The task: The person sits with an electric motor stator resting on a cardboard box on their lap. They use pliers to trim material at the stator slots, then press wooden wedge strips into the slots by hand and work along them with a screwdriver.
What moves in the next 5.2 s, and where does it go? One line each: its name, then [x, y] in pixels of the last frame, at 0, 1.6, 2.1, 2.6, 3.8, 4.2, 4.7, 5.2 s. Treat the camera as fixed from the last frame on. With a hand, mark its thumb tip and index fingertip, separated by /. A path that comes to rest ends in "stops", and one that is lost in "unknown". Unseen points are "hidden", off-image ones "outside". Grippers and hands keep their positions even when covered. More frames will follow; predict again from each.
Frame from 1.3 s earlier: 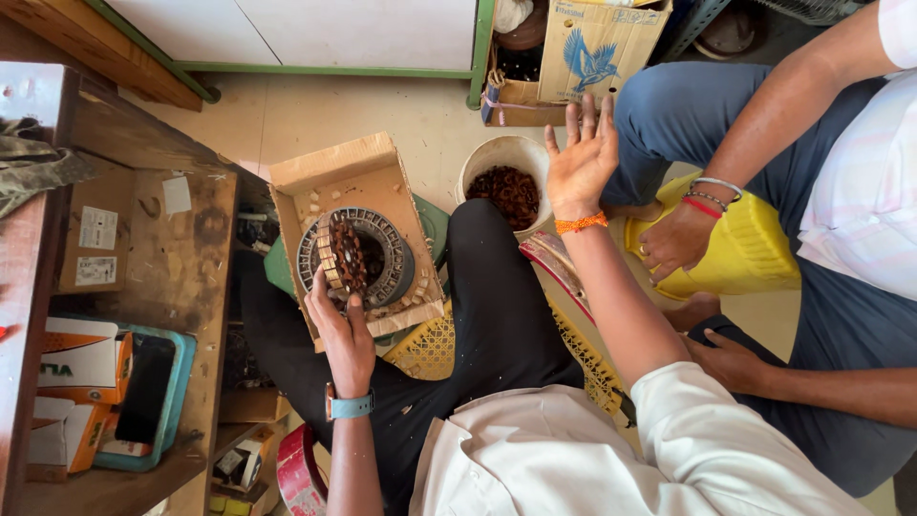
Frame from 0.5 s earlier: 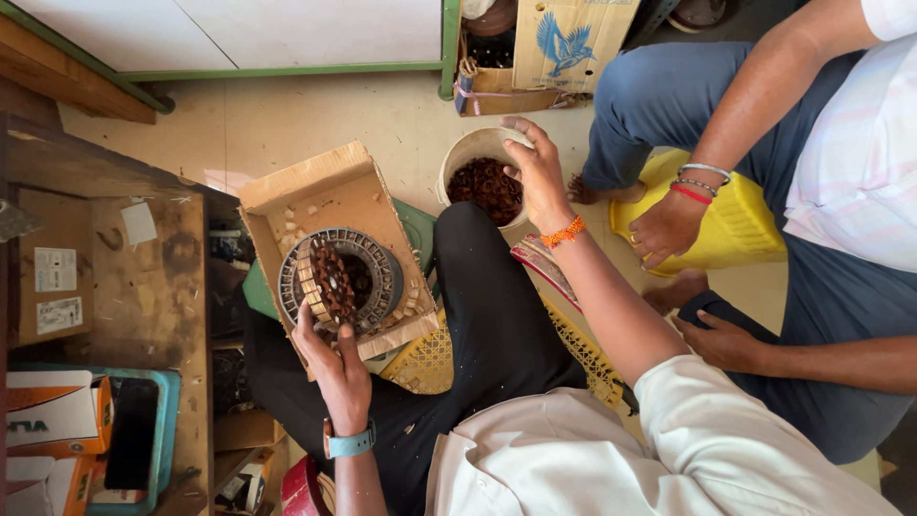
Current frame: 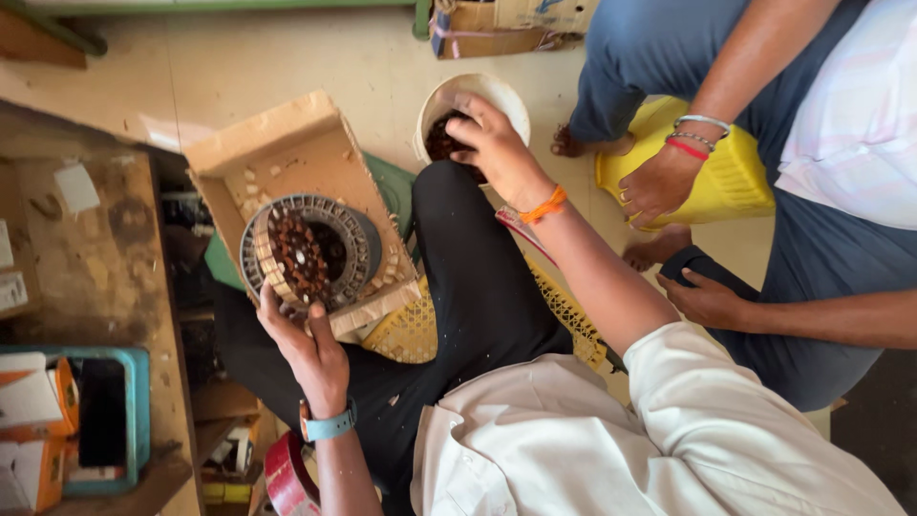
small stator with copper windings: [291, 258] [298, 237] [293, 237] [296, 248] [304, 250] [314, 250] [318, 249] [304, 260]
left hand: [314, 302]/[266, 279] [330, 292]/[280, 263] [322, 284]/[273, 257] [325, 286]/[273, 263] [327, 291]/[283, 268] [340, 302]/[295, 281] [344, 300]/[298, 277] [326, 306]/[282, 283]
right hand: [459, 121]/[442, 97] [443, 134]/[425, 133] [432, 112]/[419, 114] unknown

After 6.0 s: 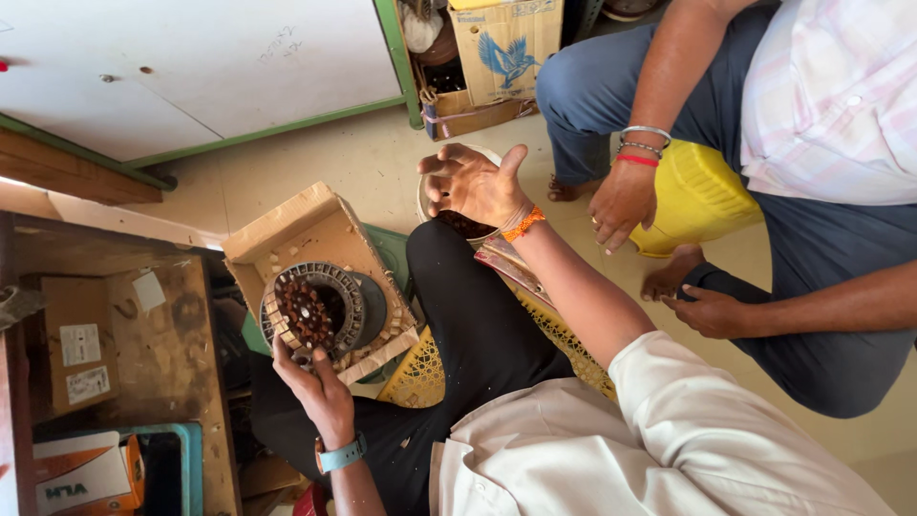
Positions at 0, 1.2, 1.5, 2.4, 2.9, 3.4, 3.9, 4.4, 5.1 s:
small stator with copper windings: [301, 314] [306, 314] [308, 312] [289, 293] [295, 301] [295, 301] [295, 301] [295, 301] [310, 302]
green-handled screwdriver: hidden hidden hidden hidden hidden outside outside [376, 302] [349, 321]
left hand: [317, 350]/[276, 334] [331, 351]/[290, 336] [338, 344]/[285, 336] [321, 322]/[262, 321] outside outside outside [379, 342]/[311, 326] [309, 337]/[277, 311]
right hand: [525, 147]/[442, 159] [488, 124]/[462, 141] [434, 161]/[425, 176] [304, 224]/[300, 230] [323, 260]/[321, 260] [418, 162]/[413, 161] [430, 182]/[431, 190] [385, 268]/[380, 288] [340, 308]/[335, 319]

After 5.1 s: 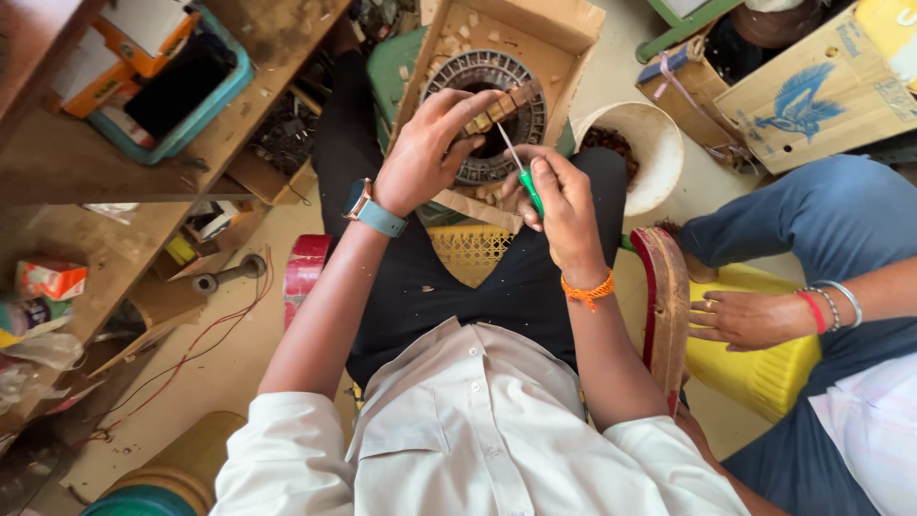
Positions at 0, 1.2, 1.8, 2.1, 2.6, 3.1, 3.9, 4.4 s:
small stator with copper windings: [496, 110] [491, 111] [485, 107] [484, 97] [473, 110] [484, 104] [476, 101] [463, 100]
green-handled screwdriver: [523, 173] [523, 109] [515, 107] [540, 123] [545, 122] [526, 124] [518, 104] [575, 107]
left hand: [471, 141]/[489, 91] [494, 126]/[499, 82] [484, 124]/[499, 89] [480, 113]/[468, 73] [473, 123]/[458, 98] [486, 132]/[476, 103] [483, 128]/[466, 102] [462, 117]/[439, 87]
right hand: [537, 158]/[510, 155] [523, 107]/[521, 93] [514, 104]/[533, 102] [544, 116]/[537, 106] [520, 116]/[514, 111] [499, 116]/[507, 103] [493, 104]/[498, 104] [537, 101]/[550, 87]

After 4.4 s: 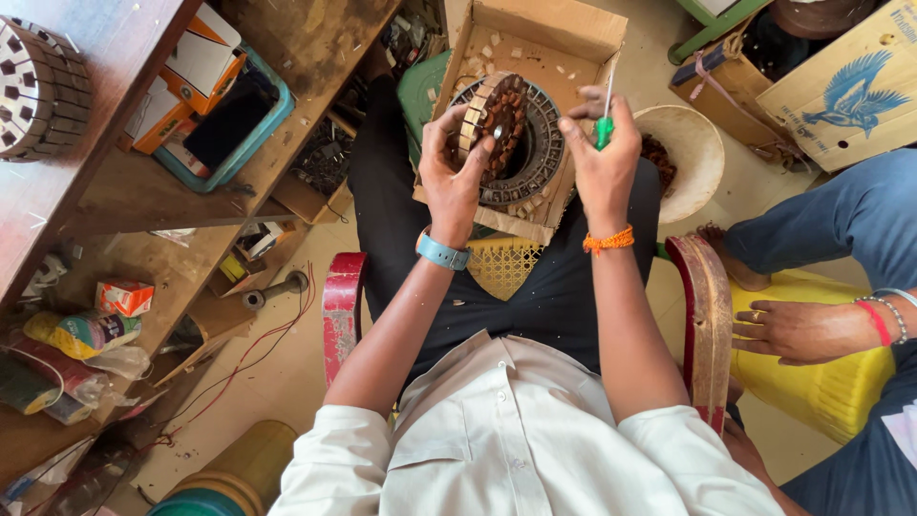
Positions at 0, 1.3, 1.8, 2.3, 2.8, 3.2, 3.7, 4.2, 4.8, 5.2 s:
small stator with copper windings: [491, 120] [494, 122] [495, 126] [514, 129] [524, 134] [522, 137] [520, 135] [519, 136] [513, 140] [499, 136]
green-handled screwdriver: [605, 122] [516, 139] [578, 130] [578, 148] [583, 142] [569, 155] [566, 158] [566, 160] [549, 118] [558, 95]
left hand: [490, 138]/[467, 111] [494, 151]/[480, 119] [494, 157]/[469, 128] [516, 147]/[507, 119] [526, 155]/[513, 105] [528, 165]/[529, 129] [527, 164]/[527, 131] [526, 168]/[532, 132] [519, 160]/[518, 123] [514, 146]/[504, 108]
right hand: [566, 118]/[579, 103] [501, 131]/[511, 124] [582, 137]/[575, 126] [587, 148]/[579, 139] [574, 155]/[575, 128] [562, 168]/[561, 141] [561, 171]/[561, 146] [561, 174]/[565, 151] [546, 134]/[553, 76] [533, 106]/[535, 94]

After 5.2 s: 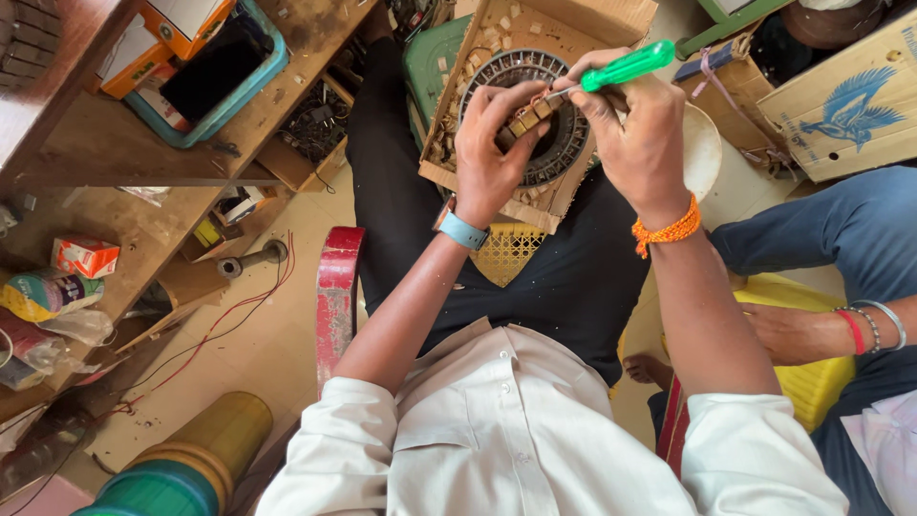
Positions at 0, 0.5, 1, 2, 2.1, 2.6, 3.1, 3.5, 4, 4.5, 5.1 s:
small stator with copper windings: [529, 116] [527, 105] [524, 94] [525, 108] [527, 104] [531, 105] [518, 104] [529, 109] [525, 109] [520, 113] [541, 110]
green-handled screwdriver: [602, 77] [597, 77] [628, 96] [625, 122] [600, 125] [569, 123] [625, 133] [566, 141] [580, 152] [635, 147] [666, 99]
left hand: [542, 128]/[539, 86] [539, 119]/[533, 81] [524, 102]/[512, 67] [528, 123]/[512, 104] [530, 124]/[514, 105] [532, 130]/[521, 106] [521, 124]/[491, 90] [535, 133]/[516, 105] [535, 132]/[510, 98] [519, 132]/[494, 107] [544, 130]/[530, 92]
right hand: [573, 87]/[578, 74] [582, 92]/[578, 77] [590, 98]/[599, 82] [589, 105]/[588, 101] [562, 110]/[567, 100] [544, 108]/[558, 102] [586, 121]/[601, 104] [540, 124]/[554, 109] [562, 127]/[572, 121] [645, 133]/[617, 141] [640, 95]/[637, 85]

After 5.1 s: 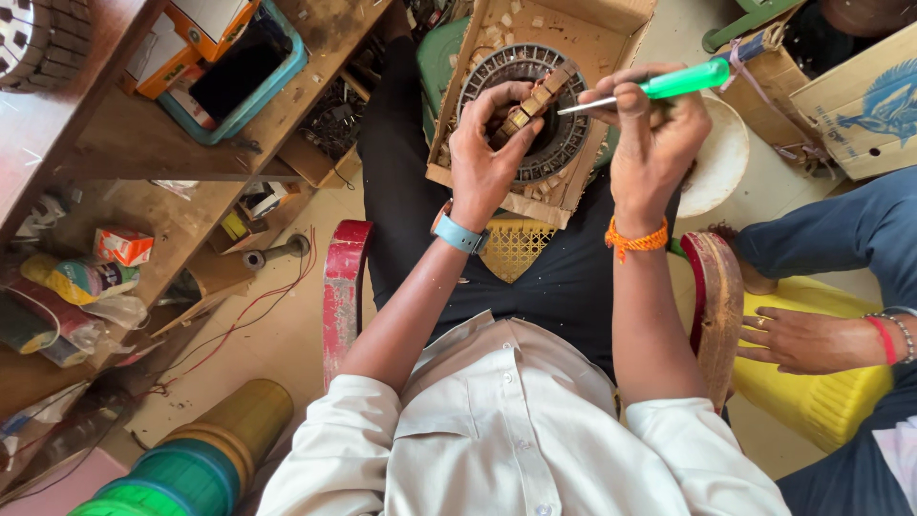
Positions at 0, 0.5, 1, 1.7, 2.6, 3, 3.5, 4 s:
green-handled screwdriver: [652, 89] [589, 54] [546, 49] [536, 26] [592, 126] [606, 129] [576, 123] [556, 137]
left hand: [538, 123]/[522, 85] [533, 114]/[518, 67] [534, 113]/[518, 79] [527, 118]/[528, 78] [534, 130]/[523, 90] [529, 115]/[514, 78] [525, 119]/[508, 93] [528, 125]/[513, 99]
right hand: [622, 85]/[625, 75] [542, 66]/[590, 40] [505, 72]/[537, 23] [506, 51]/[510, 11] [547, 111]/[563, 99] [569, 121]/[586, 113] [544, 105]/[548, 98] [532, 115]/[542, 105]

